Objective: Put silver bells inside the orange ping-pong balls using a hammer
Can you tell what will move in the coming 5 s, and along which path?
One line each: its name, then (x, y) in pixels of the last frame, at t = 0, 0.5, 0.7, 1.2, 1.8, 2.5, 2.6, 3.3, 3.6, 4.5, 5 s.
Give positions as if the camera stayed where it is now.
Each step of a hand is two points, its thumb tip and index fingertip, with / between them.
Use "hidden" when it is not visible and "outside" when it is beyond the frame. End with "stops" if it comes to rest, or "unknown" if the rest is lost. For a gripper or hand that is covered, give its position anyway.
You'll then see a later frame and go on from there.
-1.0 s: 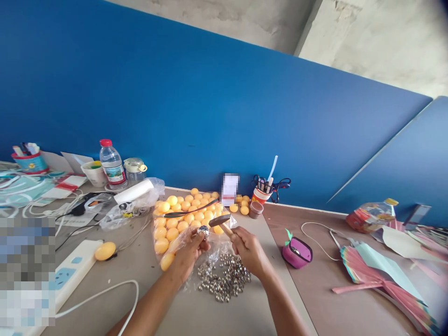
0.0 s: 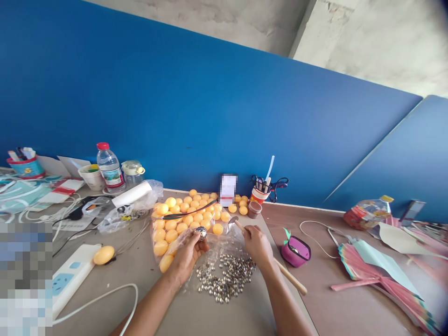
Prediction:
orange ball studded with silver bells: (201, 232) (202, 236) (203, 237) (205, 237) (208, 239) (210, 242) (210, 242) (210, 242) (210, 242) (211, 244) (207, 238)
left hand: (203, 230)/(202, 234) (205, 235)/(204, 233) (205, 236)/(204, 234) (208, 237)/(204, 231) (211, 244)/(209, 231) (214, 246)/(212, 233) (214, 247)/(212, 234) (214, 248)/(214, 235) (214, 248)/(213, 235) (212, 251)/(214, 236) (211, 240)/(208, 232)
right hand: (245, 231)/(242, 233) (247, 236)/(245, 234) (236, 240)/(229, 238) (227, 264)/(220, 268) (221, 241)/(223, 243) (217, 245)/(217, 246) (218, 245)/(217, 245) (216, 244)/(217, 247) (216, 245)/(217, 247) (216, 246)/(219, 248) (223, 252)/(223, 253)

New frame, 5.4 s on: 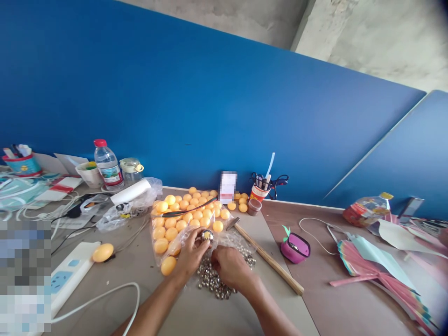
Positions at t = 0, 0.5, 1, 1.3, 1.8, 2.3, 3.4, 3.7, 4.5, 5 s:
orange ball studded with silver bells: (206, 236) (209, 238) (211, 240) (212, 242) (212, 243) (213, 244) (210, 239) (207, 235) (207, 236) (210, 240)
right hand: (220, 267)/(214, 270) (221, 240)/(223, 241) (218, 244)/(218, 242) (217, 244)/(216, 244) (218, 247)/(216, 248) (220, 249)/(220, 248) (223, 240)/(223, 241) (226, 257)/(220, 259) (227, 247)/(224, 248) (220, 242)/(221, 241)

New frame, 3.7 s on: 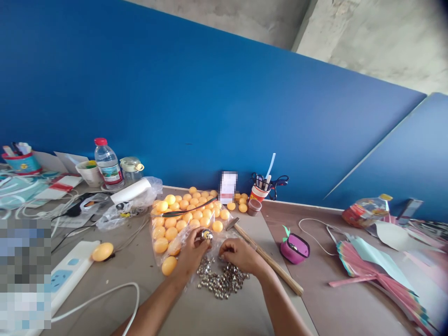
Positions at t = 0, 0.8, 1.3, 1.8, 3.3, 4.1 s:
orange ball studded with silver bells: (206, 235) (207, 236) (210, 240) (211, 242) (213, 244) (207, 237)
left hand: (209, 239)/(207, 230) (210, 240)/(207, 231) (213, 245)/(214, 233) (213, 248)/(214, 234) (213, 251)/(216, 239) (210, 238)/(209, 232)
right hand: (225, 257)/(220, 259) (227, 247)/(224, 248) (220, 242)/(220, 241) (217, 245)/(214, 246) (219, 249)/(218, 249) (246, 228)/(246, 229)

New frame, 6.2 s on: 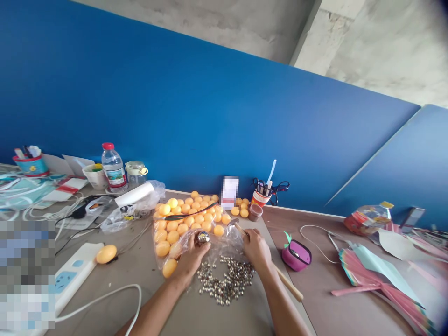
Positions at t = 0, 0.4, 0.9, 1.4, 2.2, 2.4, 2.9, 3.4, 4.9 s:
orange ball studded with silver bells: (203, 238) (205, 241) (205, 240) (207, 243) (212, 247) (211, 248) (211, 249) (212, 250) (208, 244)
left hand: (207, 243)/(203, 233) (210, 245)/(205, 234) (209, 245)/(206, 234) (211, 248)/(210, 236) (213, 255)/(215, 239) (212, 255)/(215, 240) (211, 256)/(215, 242) (209, 257)/(215, 242) (211, 249)/(210, 235)
right hand: (246, 235)/(243, 235) (247, 238)/(245, 235) (224, 266)/(215, 269) (223, 253)/(220, 252) (217, 248)/(217, 249) (217, 249)/(217, 251) (217, 251)/(218, 252) (216, 251)/(220, 252) (223, 245)/(223, 247)

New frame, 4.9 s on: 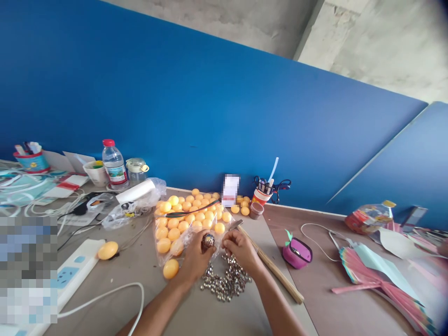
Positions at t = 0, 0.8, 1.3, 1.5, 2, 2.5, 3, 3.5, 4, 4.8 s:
orange ball studded with silver bells: (209, 241) (214, 246) (215, 248) (215, 249) (215, 249) (213, 248) (213, 247) (215, 248) (214, 248) (210, 243)
left hand: (212, 246)/(211, 233) (213, 254)/(217, 238) (211, 257)/(218, 241) (211, 258)/(219, 242) (212, 259)/(220, 244) (212, 254)/(218, 243) (213, 255)/(217, 240) (212, 258)/(218, 243) (211, 256)/(219, 243) (213, 250)/(214, 235)
right hand: (224, 243)/(224, 244) (219, 248)/(218, 248) (219, 250)/(220, 251) (219, 251)/(222, 251) (219, 249)/(222, 251) (220, 250)/(216, 249) (220, 248)/(221, 251) (219, 249)/(222, 250) (216, 247)/(221, 248) (251, 241)/(248, 240)

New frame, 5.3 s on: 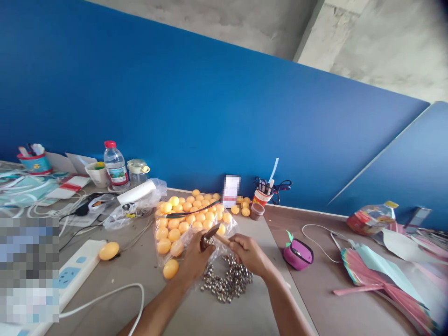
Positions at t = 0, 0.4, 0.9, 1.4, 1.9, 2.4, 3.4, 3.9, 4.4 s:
wooden-handled hammer: (228, 243) (230, 241) (262, 251) stops
orange ball studded with silver bells: (207, 243) (207, 241) (206, 238) (205, 238) (205, 238) (209, 243) (213, 247) stops
right hand: (231, 240)/(233, 250) (233, 239)/(233, 248) (251, 235)/(248, 237) (234, 235)/(228, 236) (227, 256)/(221, 260) (226, 246)/(226, 245) (220, 252)/(216, 252) stops

